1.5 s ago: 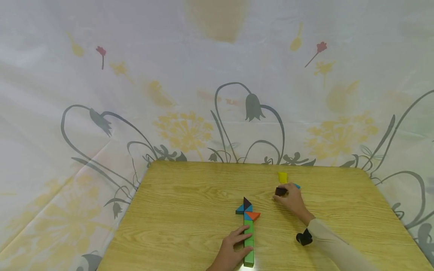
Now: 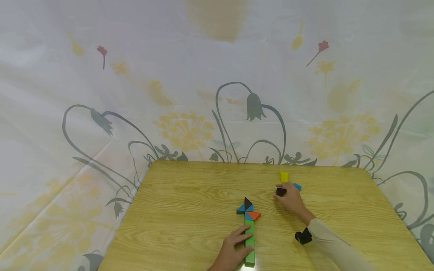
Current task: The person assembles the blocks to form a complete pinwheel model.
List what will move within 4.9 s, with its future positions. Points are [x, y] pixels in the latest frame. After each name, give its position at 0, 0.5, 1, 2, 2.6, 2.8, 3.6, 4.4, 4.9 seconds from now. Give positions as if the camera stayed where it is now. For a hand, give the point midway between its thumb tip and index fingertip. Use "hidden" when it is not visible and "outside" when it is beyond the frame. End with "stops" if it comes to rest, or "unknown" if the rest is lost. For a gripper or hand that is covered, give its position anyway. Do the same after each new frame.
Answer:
small blue triangular block: [241, 209] [241, 209] [240, 211] [230, 206] [237, 207] [239, 207] stops
right hand: [275, 189] [252, 194] [239, 206] [230, 202] [237, 203] [238, 204] [237, 204] [239, 203] [239, 200]

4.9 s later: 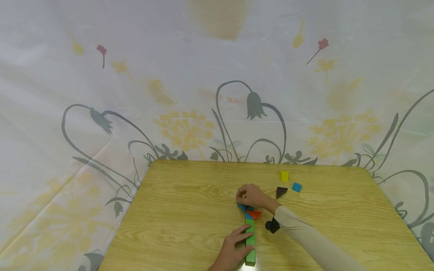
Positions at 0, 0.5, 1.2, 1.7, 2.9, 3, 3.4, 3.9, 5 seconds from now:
dark brown triangular block: [281, 192] [281, 192] [282, 191] [280, 194] [277, 194] [276, 194] [274, 193] [269, 190] [248, 192]
right hand: [240, 199] [254, 188] [276, 189] [280, 193] [279, 193] [279, 193] [276, 193] [271, 190] [251, 192]

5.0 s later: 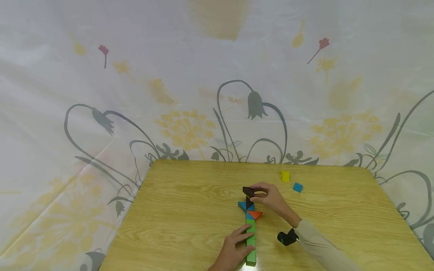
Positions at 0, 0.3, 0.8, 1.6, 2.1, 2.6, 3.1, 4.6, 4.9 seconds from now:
dark brown triangular block: [249, 192] [243, 193] [234, 199] [225, 202] [226, 204] [229, 204] [233, 205] [236, 207] [237, 207]
right hand: [252, 192] [246, 194] [236, 199] [227, 202] [226, 201] [229, 201] [233, 202] [237, 204] [240, 197]

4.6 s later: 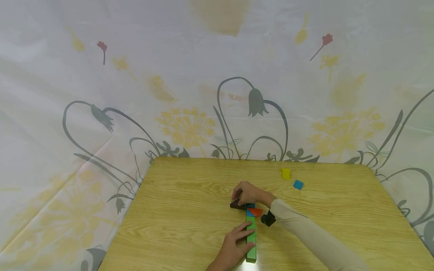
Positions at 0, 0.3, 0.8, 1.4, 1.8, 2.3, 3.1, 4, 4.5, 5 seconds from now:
right hand: [237, 202] [240, 195] [245, 199] [242, 198] [236, 202] [237, 204] [237, 204] [237, 204] [244, 192] [259, 184]

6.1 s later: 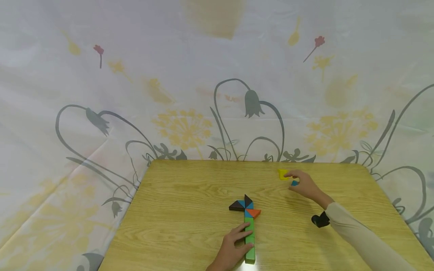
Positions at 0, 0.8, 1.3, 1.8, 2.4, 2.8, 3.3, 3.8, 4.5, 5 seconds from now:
small blue triangular block: [295, 183] [295, 187] [292, 191] [289, 193] [281, 190] [279, 189] [278, 189] [276, 189] [269, 192] [261, 194]
right hand: [287, 181] [297, 187] [294, 189] [291, 189] [282, 185] [281, 185] [274, 188] [274, 189] [267, 192] [260, 193]

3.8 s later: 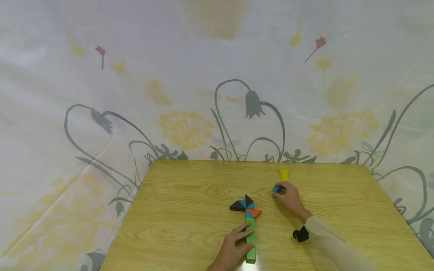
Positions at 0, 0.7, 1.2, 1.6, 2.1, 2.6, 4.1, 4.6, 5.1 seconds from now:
small blue triangular block: [277, 189] [270, 192] [261, 194] [257, 196] [250, 200] [242, 206] [235, 217] [234, 218] [234, 221]
right hand: [274, 189] [268, 192] [261, 193] [256, 196] [249, 200] [241, 205] [232, 218] [231, 218] [232, 211]

